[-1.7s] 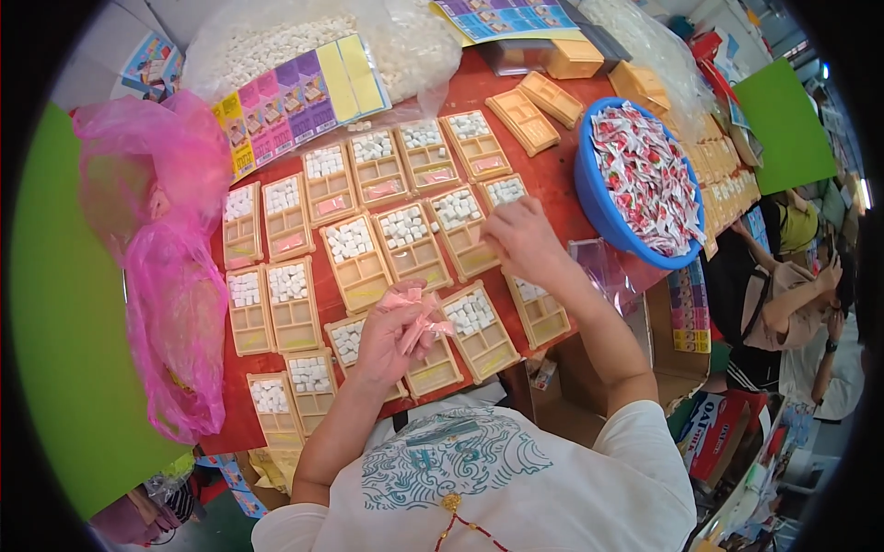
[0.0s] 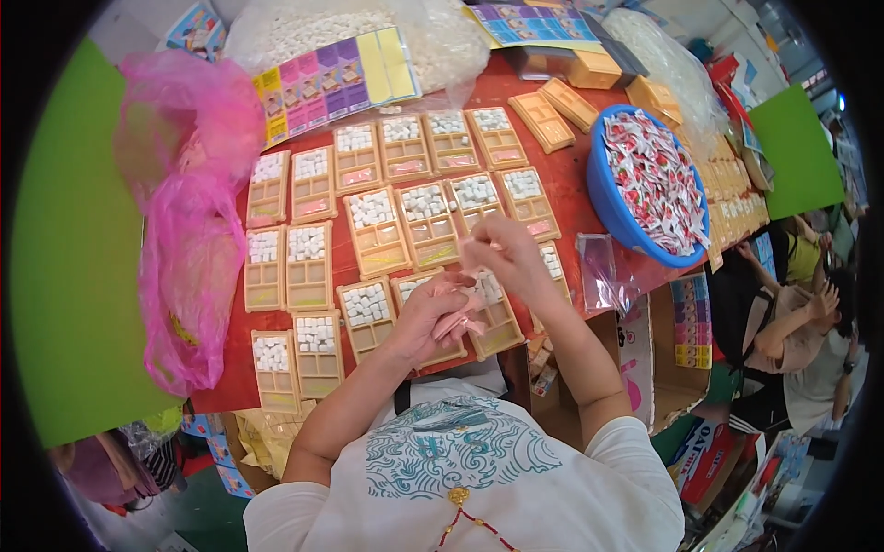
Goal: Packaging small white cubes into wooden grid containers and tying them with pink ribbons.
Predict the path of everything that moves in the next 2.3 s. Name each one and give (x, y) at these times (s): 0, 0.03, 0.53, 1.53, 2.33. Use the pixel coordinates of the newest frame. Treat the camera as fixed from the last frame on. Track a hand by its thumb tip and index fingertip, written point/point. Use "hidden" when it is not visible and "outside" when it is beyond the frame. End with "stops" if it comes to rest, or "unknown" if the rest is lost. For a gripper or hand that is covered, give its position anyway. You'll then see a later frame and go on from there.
bunch of small pink packets: (457, 316) (455, 318) (407, 328) (356, 318) (292, 340)
small pink packet: hidden hidden hidden (378, 302) (296, 300)
left hand: (465, 297)/(472, 283) (460, 298)/(468, 285) (402, 306)/(414, 273) (347, 299)/(349, 280) (285, 326)/(281, 305)
right hand: (468, 254)/(475, 254) (464, 249)/(471, 249) (421, 275)/(415, 266) (387, 270)/(396, 266) (308, 297)/(317, 290)

